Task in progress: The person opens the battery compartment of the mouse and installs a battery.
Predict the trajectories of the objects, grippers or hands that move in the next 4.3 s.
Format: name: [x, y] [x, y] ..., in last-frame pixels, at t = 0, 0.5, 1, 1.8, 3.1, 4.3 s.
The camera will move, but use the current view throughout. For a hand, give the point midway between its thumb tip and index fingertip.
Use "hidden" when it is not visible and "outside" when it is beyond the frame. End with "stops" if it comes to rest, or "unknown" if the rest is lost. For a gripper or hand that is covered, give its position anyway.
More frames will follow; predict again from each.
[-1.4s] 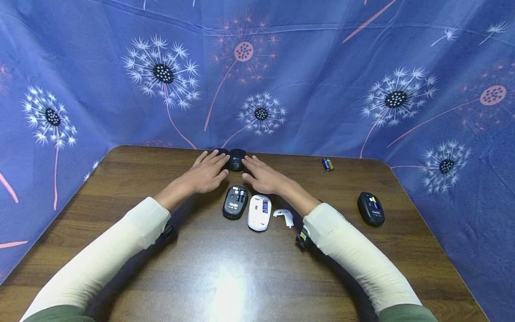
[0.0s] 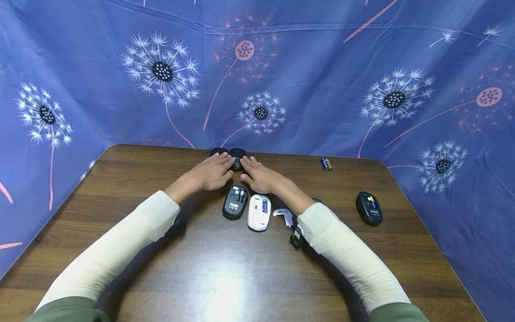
black wireless mouse: [237, 159] [238, 159] [244, 160] [258, 163] [263, 164] [266, 160]
left hand: [238, 165] [240, 165] [247, 165] [261, 168] [258, 167] [266, 156]
right hand: [244, 167] [247, 166] [254, 168] [270, 170] [278, 166] [279, 153]

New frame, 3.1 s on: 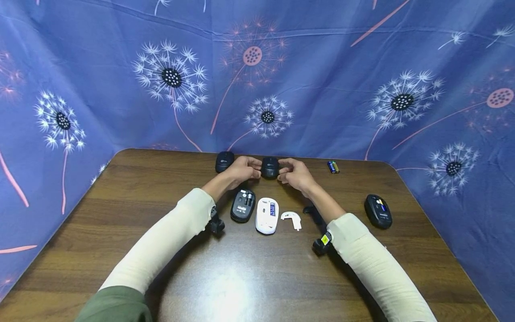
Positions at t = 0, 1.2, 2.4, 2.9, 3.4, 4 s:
left hand: [265, 170] [272, 158] stops
right hand: [285, 169] [286, 156] [280, 157] [280, 159] [281, 159] [285, 157]

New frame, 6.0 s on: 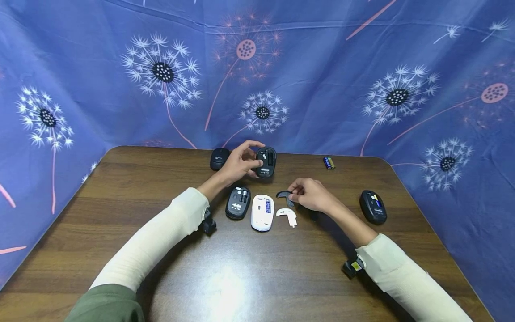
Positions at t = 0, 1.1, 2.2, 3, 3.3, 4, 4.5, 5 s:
yellow-green battery: [331, 163] [331, 163] [331, 163] [331, 163] [331, 162] [337, 163] [342, 163] [343, 164]
right hand: [295, 196] [314, 180] [341, 166] [341, 165] [339, 164] [343, 163] [351, 163] [350, 160]

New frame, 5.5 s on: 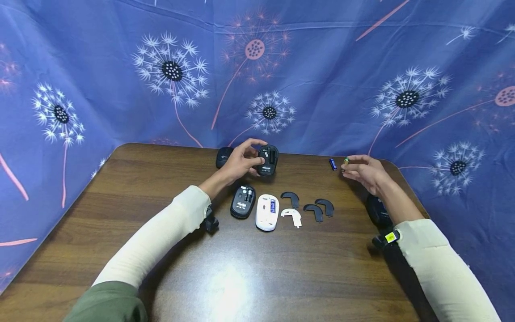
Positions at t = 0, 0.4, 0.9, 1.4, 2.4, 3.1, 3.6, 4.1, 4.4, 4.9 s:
yellow-green battery: [345, 165] [337, 164] [318, 158] [300, 154] [282, 153] [279, 157] stops
right hand: [351, 162] [344, 161] [324, 156] [308, 151] [288, 149] stops

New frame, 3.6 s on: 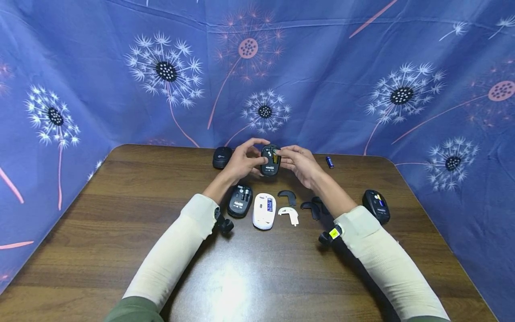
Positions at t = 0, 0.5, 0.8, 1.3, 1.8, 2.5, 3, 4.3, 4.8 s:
black wireless mouse: [270, 161] [271, 163] [273, 162] [272, 161] [263, 162] [252, 169] [238, 174] [205, 182] [197, 190]
yellow-green battery: [276, 157] [276, 160] [277, 158] [275, 157] [266, 158] [254, 165] [241, 168] [206, 176] [199, 181]
left hand: [273, 151] [274, 153] [275, 152] [273, 150] [264, 150] [251, 158] [237, 162] [200, 171] [191, 178]
right hand: [283, 150] [284, 152] [283, 150] [283, 150] [274, 153] [262, 163] [248, 167] [208, 178] [195, 190]

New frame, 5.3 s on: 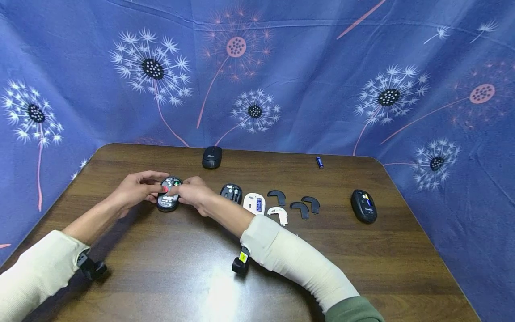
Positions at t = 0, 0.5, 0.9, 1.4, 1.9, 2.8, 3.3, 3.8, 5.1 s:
black wireless mouse: [169, 194] [159, 193] stops
black wireless mouse: [212, 157] [212, 157] [212, 157] [212, 157] [212, 157] [211, 158] [212, 158] [215, 158] [240, 164]
left hand: [169, 182] [160, 182] [157, 181] [167, 166] [185, 162] [208, 157] [211, 160] [215, 160] [239, 167]
right hand: [172, 194] [167, 192] [167, 192] [177, 185] [196, 169] [216, 155] [216, 160] [219, 163] [250, 169]

